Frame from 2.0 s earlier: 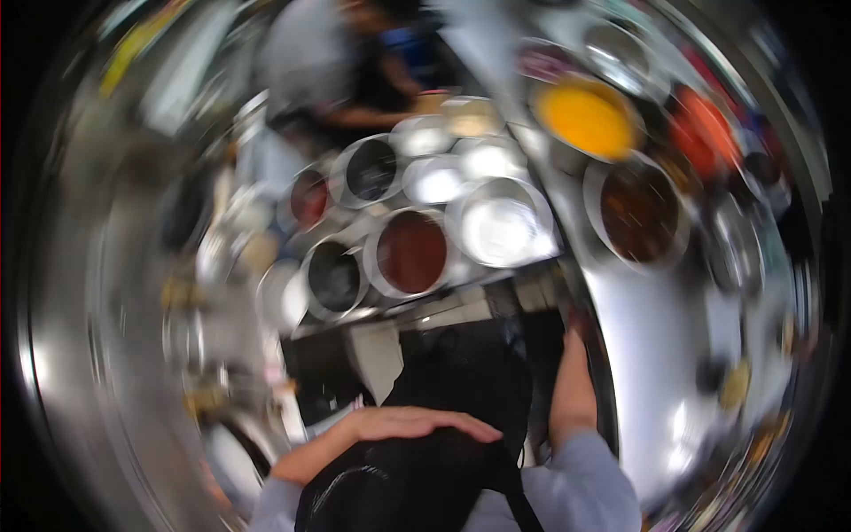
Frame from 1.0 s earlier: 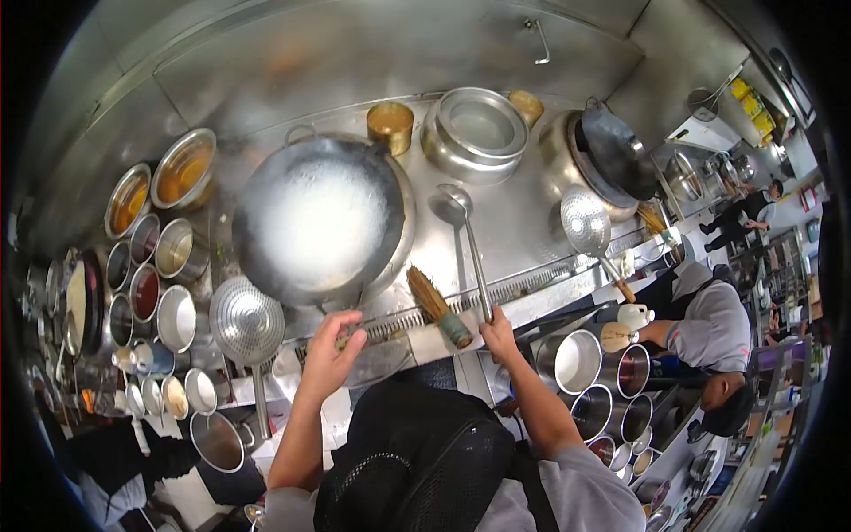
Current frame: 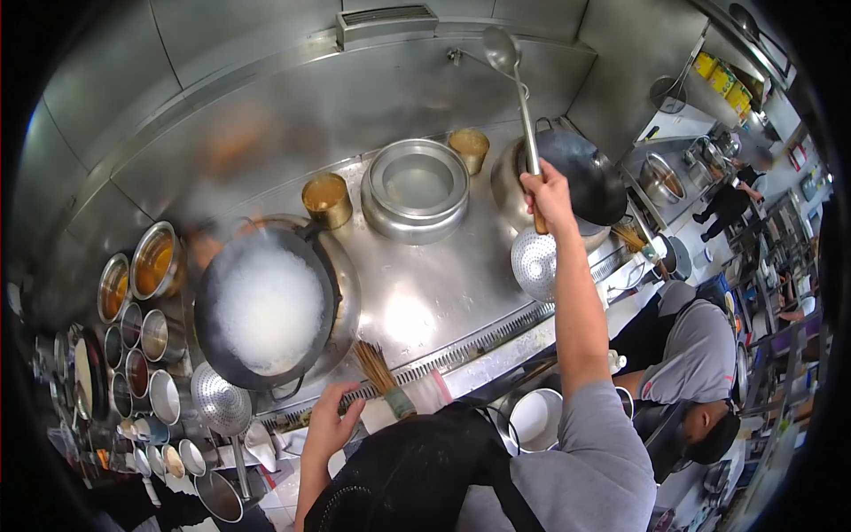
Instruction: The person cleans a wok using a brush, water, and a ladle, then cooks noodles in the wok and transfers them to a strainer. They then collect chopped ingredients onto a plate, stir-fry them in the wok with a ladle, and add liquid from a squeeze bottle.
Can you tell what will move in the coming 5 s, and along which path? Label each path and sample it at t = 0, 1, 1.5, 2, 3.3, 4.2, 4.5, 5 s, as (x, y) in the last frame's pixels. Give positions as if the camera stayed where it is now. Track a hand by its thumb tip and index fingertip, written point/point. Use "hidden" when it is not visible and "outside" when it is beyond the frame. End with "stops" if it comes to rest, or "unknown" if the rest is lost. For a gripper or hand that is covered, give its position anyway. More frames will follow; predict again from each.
long steel ladle with wooden handle: (525, 117) (548, 164) (452, 211) (411, 250) (185, 402) (167, 392) (198, 390) (185, 391)
bamboo wok brush: (383, 379) (383, 379) (383, 379) (383, 379) (363, 333) (266, 289) (269, 305) (272, 296)
left hand: (360, 404)/(354, 390) (294, 401)/(285, 393) (297, 397)/(290, 392) (259, 433)/(251, 425) (161, 430)/(163, 426) (161, 419)/(162, 420) (171, 428)/(176, 429) (164, 427)/(170, 427)
right hand: (524, 178)/(525, 164) (550, 229)/(554, 210) (463, 257)/(463, 246) (455, 266)/(437, 273) (347, 367)/(357, 344) (272, 316)/(260, 295) (270, 319)/(260, 298) (277, 316)/(266, 295)

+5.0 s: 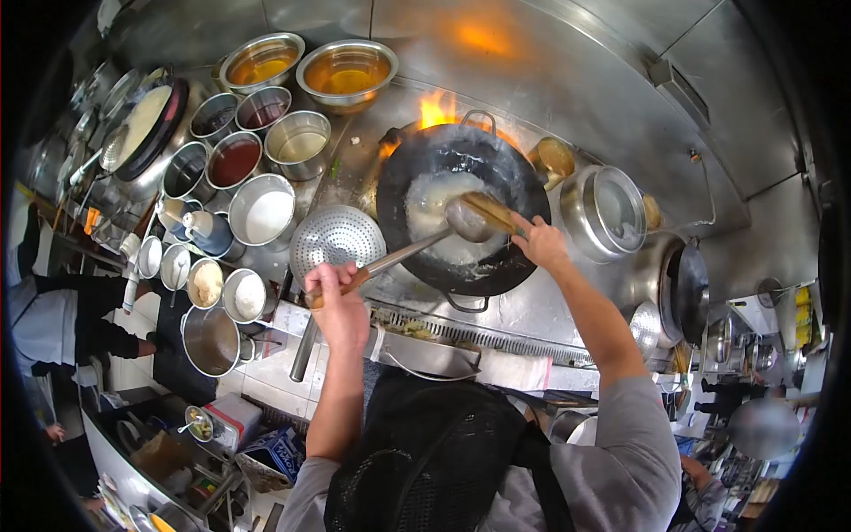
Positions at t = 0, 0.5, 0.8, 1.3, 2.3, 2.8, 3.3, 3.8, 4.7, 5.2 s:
long steel ladle with wooden handle: (410, 250) (431, 248) (411, 244) (416, 264) (444, 268) (451, 232) (447, 222) (444, 262) (429, 284) (424, 264)
bamboo wok brush: (499, 217) (484, 230) (502, 212) (469, 236) (507, 234) (523, 214) (537, 219) (577, 159) (449, 246) (507, 197)
left hand: (320, 269)/(327, 273) (398, 294)/(386, 293) (351, 285)/(347, 283) (362, 319)/(360, 296) (402, 344)/(389, 332) (417, 347)/(407, 328) (410, 348)/(397, 319) (381, 362)/(374, 336) (390, 354)/(399, 358) (382, 345)/(371, 321)
right hand: (511, 242)/(511, 216) (496, 250)/(500, 231) (508, 239)/(510, 214) (485, 250)/(489, 237) (513, 249)/(520, 225) (537, 235)/(549, 214) (550, 249)/(562, 217) (581, 219)/(593, 189) (481, 281)/(483, 248) (520, 224)/(528, 200)

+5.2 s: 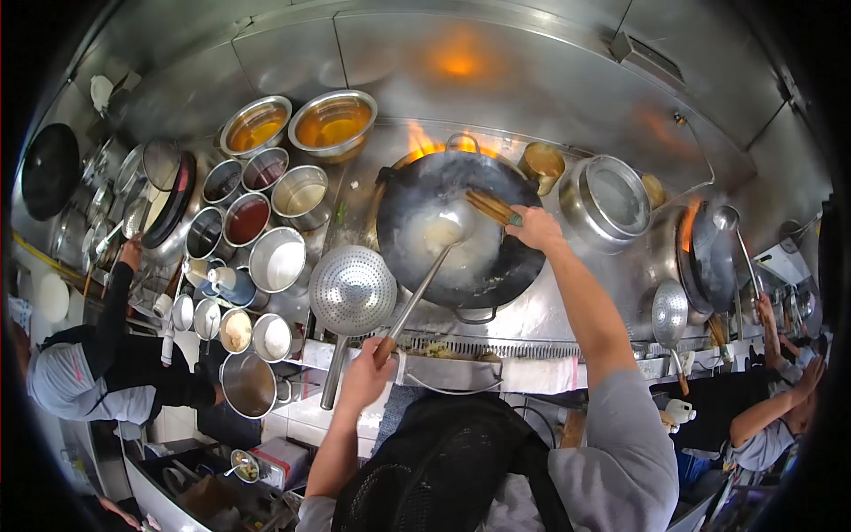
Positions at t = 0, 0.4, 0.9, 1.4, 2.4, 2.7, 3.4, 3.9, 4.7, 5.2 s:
long steel ladle with wooden handle: (423, 285) (440, 258) (428, 235) (441, 266) (581, 317) (564, 347) (558, 342) stops
bamboo wok brush: (495, 209) (501, 196) (533, 157) (530, 179) (656, 277) (649, 333) (427, 241) (466, 253) (452, 277) (437, 268)
folded white cloth: (376, 350) (376, 350) (376, 350) (376, 350) (376, 350) (376, 350) (379, 360) (385, 360) (396, 357) (403, 366)
left hand: (393, 362)/(381, 342) (416, 354)/(413, 344) (410, 360)/(394, 337) (402, 387)/(388, 363) (546, 439)/(545, 421) (540, 423)/(534, 412) (372, 376)/(356, 364) (381, 359)/(367, 345) (376, 345)/(392, 337) (383, 352)/(394, 345)
right hand: (509, 231)/(514, 207) (508, 228)/(521, 203) (534, 207)/(548, 176) (563, 213)/(558, 177) (661, 320)/(667, 296) (640, 355)/(646, 343) (443, 262)/(449, 250) (474, 270)/(477, 248) (478, 290)/(473, 270) (467, 285)/(463, 265)

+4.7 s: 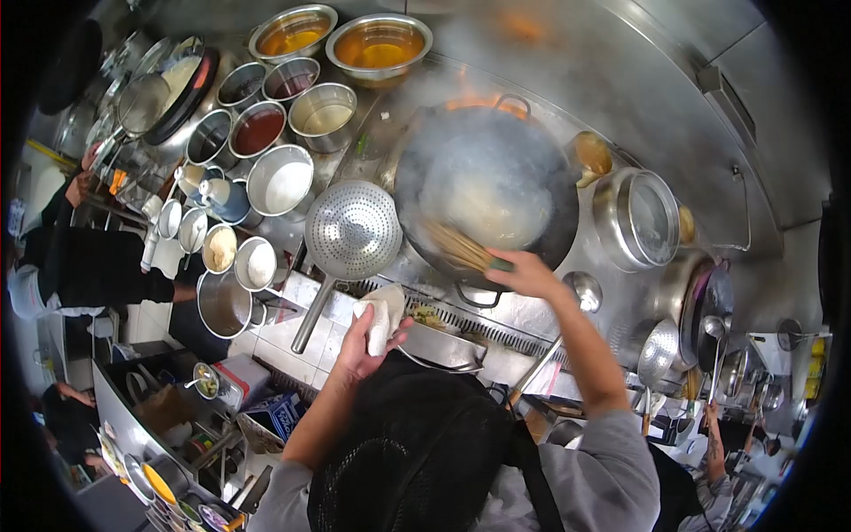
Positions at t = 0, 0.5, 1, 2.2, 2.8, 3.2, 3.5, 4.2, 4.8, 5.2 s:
bamboo wok brush: (468, 250) (455, 236) (479, 239) (459, 240) (447, 220) (512, 203) (518, 240) (486, 259) (452, 220) (507, 215)
folded white cloth: (383, 315) (389, 327) (385, 318) (461, 296) stops
left hand: (366, 304)/(385, 296) (372, 314)/(385, 306) (366, 299)/(382, 297) (466, 286)/(466, 288) stops
right hand: (493, 274)/(492, 249) (483, 265)/(484, 240) (491, 262)/(497, 236) (497, 265)/(485, 241) (470, 252)/(475, 227) (522, 229)/(527, 207) (530, 267)/(536, 239) (510, 277)/(508, 250) (466, 246)/(473, 222) (513, 246)/(516, 218)

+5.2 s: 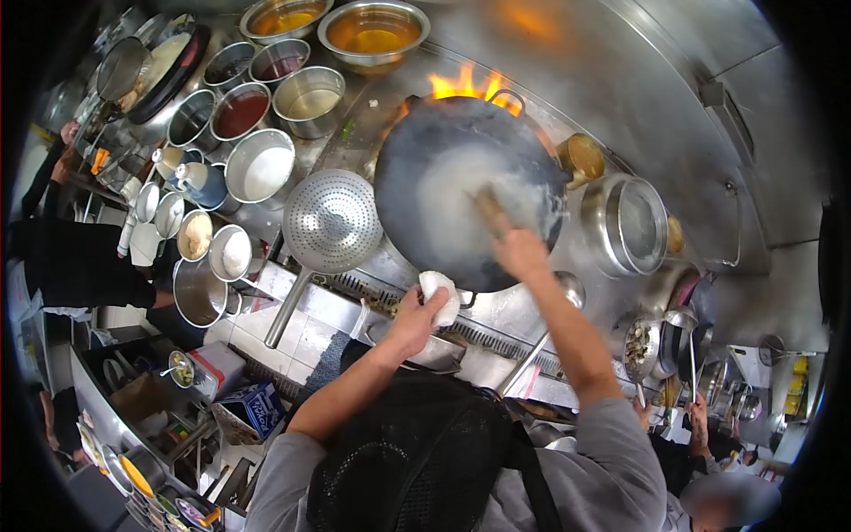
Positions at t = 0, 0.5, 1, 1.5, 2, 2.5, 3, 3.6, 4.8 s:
long steel ladle with wooden handle: (537, 347) (537, 347) (537, 347) (537, 347) (537, 347) (537, 347) (537, 347) (537, 347) (629, 278)
bamboo wok brush: (493, 215) (495, 169) (491, 265) (526, 356) (560, 334) (585, 291) (533, 314) (550, 337) (530, 360)
black two-handled wok: (469, 194) (465, 192) (473, 195) (473, 200) (479, 212) (547, 215) (560, 215) (482, 195) (477, 195)
folded white cloth: (440, 295) (439, 296) (438, 295) (436, 298) (447, 335) (479, 343) (486, 326) (438, 295) (344, 312)
left hand: (442, 289)/(441, 287) (441, 288)/(439, 284) (440, 288)/(437, 284) (451, 290)/(445, 282) (459, 327)/(444, 309) (493, 343)/(475, 317) (495, 326)/(492, 297) (453, 284)/(441, 276) (346, 324)/(320, 298)
right hand: (498, 248)/(503, 218) (500, 200)/(509, 178) (511, 286)/(510, 259) (509, 381)/(534, 368) (541, 370)/(548, 345) (584, 319)/(570, 286) (513, 355)/(543, 325) (525, 363)/(552, 354) (632, 275)/(631, 276)

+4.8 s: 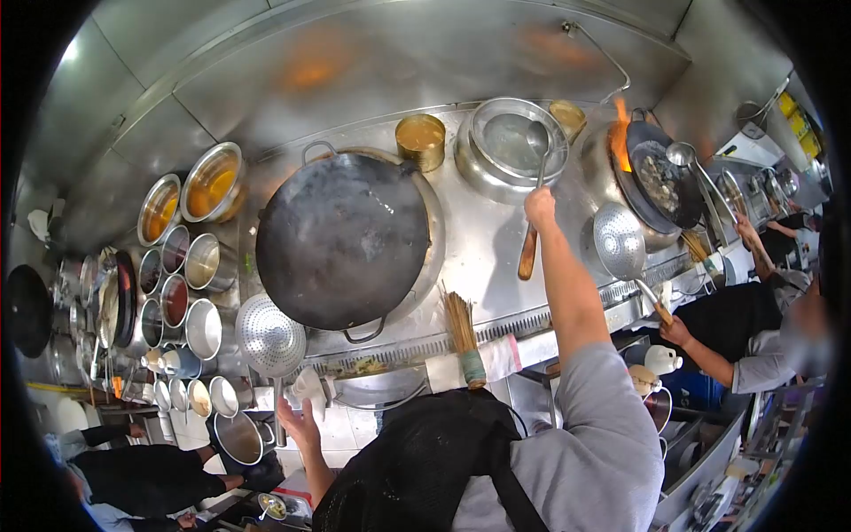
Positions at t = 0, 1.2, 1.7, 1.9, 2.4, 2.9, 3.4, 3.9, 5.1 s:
long steel ladle with wooden handle: (539, 193) (477, 225) (540, 183) (537, 183) (478, 239) (532, 192) (549, 202) (538, 250) hidden
left hand: (308, 401)/(279, 393) (381, 342)/(376, 336) (381, 341)/(375, 336) (380, 342)/(375, 337) (379, 343)/(372, 337) (379, 340)/(374, 330) (468, 259)/(466, 248) (496, 221)/(490, 219) outside
right hand: (533, 190)/(536, 190) (488, 248)/(488, 230) (540, 182)/(541, 187) (540, 184)/(540, 192) (484, 235)/(478, 237) (529, 203)/(536, 186) (553, 202)/(551, 205) (542, 281)/(541, 263) (393, 378)/(394, 361)

